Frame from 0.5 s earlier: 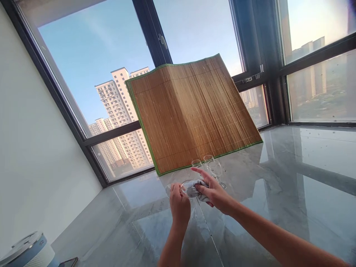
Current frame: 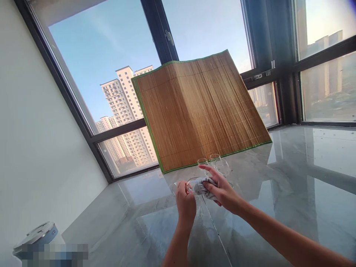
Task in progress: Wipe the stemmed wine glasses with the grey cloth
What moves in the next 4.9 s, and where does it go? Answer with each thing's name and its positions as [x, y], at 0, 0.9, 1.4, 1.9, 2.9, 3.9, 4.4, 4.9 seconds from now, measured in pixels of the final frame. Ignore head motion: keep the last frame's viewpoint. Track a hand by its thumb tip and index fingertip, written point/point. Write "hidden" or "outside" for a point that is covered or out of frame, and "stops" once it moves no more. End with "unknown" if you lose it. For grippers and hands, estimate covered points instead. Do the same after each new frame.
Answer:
grey cloth: [204, 186] [219, 168] [201, 217] [203, 218] [239, 157] hidden hidden [234, 168]
clear stemmed wine glass: [190, 186] [190, 187] [202, 191] [213, 194] [217, 196] [217, 196] [217, 199] [176, 185]
left hand: [189, 188]/[190, 192] [200, 193]/[195, 190] unknown
right hand: [203, 178]/[200, 165] [219, 168]/[222, 152] [210, 223]/[203, 202] [212, 225]/[209, 204] [241, 155]/[247, 144] [237, 175]/[234, 156] [237, 174]/[236, 156] [238, 173]/[240, 154]

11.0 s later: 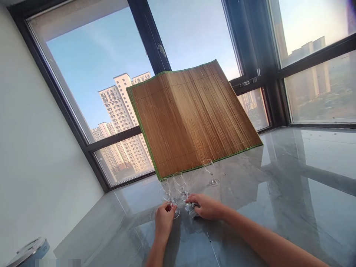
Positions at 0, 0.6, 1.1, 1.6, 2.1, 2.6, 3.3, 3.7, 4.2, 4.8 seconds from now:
grey cloth: [192, 208] [213, 188] [216, 210] [214, 215] [211, 184] [212, 186] [213, 184] [212, 185] [211, 184] [212, 176]
clear stemmed wine glass: [210, 172] [210, 171] [201, 194] [193, 206] [192, 206] [192, 206] [193, 204] [193, 206] [197, 200] [199, 187]
left hand: [175, 205]/[175, 210] [171, 209]/[167, 217] [184, 215]/[177, 227] [176, 215]/[172, 226] [177, 220]/[172, 232] [181, 216]/[175, 227] [197, 209]/[191, 199] [198, 209]/[195, 206] [202, 209]/[201, 206] [202, 193]/[202, 197]
right hand: [197, 209]/[184, 205] [214, 185]/[208, 184] [218, 207]/[203, 206] [218, 213]/[202, 215] [214, 185]/[208, 168] [214, 187]/[208, 172] [215, 185]/[210, 170] [214, 185]/[208, 171] [214, 185]/[208, 171] [212, 178]/[211, 163]

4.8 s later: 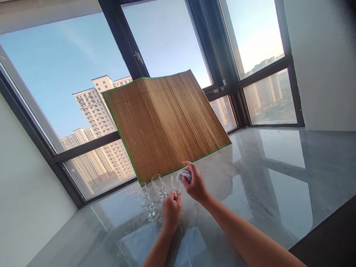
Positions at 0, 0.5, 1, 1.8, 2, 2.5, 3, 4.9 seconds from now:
grey cloth: [185, 176] [192, 172] [188, 181] [192, 176] [185, 188] [185, 190] [192, 181] [166, 196]
clear stemmed wine glass: [176, 188] [182, 187] [180, 191] [179, 189] [174, 188] [182, 187] [189, 177] [181, 173]
right hand: [185, 178]/[183, 164] [193, 171]/[192, 160] [186, 180]/[183, 176] [193, 168]/[194, 165] [182, 182]/[184, 175] [181, 193]/[181, 182] [194, 183]/[193, 174] [172, 199]/[161, 191]

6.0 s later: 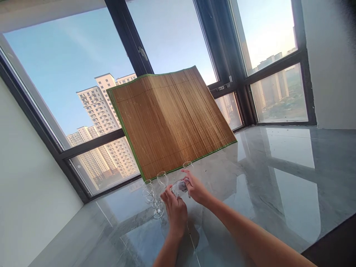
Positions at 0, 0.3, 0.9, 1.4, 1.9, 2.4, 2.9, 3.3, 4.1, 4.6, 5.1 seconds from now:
grey cloth: [182, 186] [184, 185] [183, 184] [185, 185] [186, 199] [190, 185] [195, 189] [195, 189] [174, 190] [184, 183] [182, 191]
clear stemmed wine glass: [154, 202] [154, 202] [154, 202] [154, 202] [154, 202] [154, 202] [153, 200] [154, 200] [166, 192] [172, 192] [170, 192]
clear stemmed wine glass: [175, 191] [174, 191] [174, 191] [174, 194] [180, 188] [189, 178] [193, 181] stops
left hand: [175, 197]/[172, 186] [175, 198]/[172, 185] [176, 197]/[171, 185] [172, 191]/[168, 188] [181, 189]/[183, 185] [149, 194]/[133, 189] [159, 202]/[147, 199] [162, 199]/[152, 195] [169, 198]/[168, 185] [174, 204]/[177, 187] [171, 200]/[174, 186]
right hand: [185, 180]/[180, 172] [184, 181]/[186, 169] [183, 182]/[182, 172] [182, 183]/[182, 171] [182, 194]/[179, 181] [189, 184]/[186, 169] [194, 184]/[195, 168] [194, 187]/[196, 170] [178, 196]/[170, 182] [189, 187]/[182, 176] [183, 191]/[180, 181]

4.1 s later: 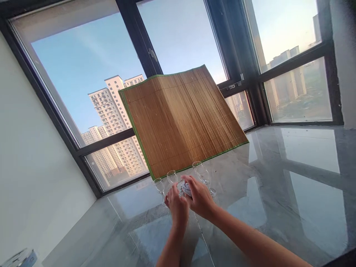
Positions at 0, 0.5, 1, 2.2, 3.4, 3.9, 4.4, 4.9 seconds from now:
grey cloth: [186, 188] [196, 182] [194, 190] [229, 164] [228, 165] [218, 167] [191, 197] [198, 190]
clear stemmed wine glass: [161, 190] [161, 190] [161, 190] [161, 190] [162, 192] [165, 188] [178, 193] [177, 188]
clear stemmed wine glass: [177, 191] [183, 190] [181, 190] [206, 197] [213, 193] [213, 193] hidden hidden
left hand: [180, 197]/[178, 184] [185, 203]/[188, 186] [182, 199]/[185, 185] [209, 202]/[206, 207] [166, 193]/[161, 192] [168, 183]/[167, 184] [183, 195]/[186, 190] [175, 187]/[177, 185]
right hand: [189, 195]/[181, 180] [201, 186]/[194, 175] [195, 190]/[192, 180] [228, 161]/[233, 157] [228, 160]/[234, 157] [217, 168]/[224, 161] [194, 201]/[187, 197] [194, 191]/[193, 186]

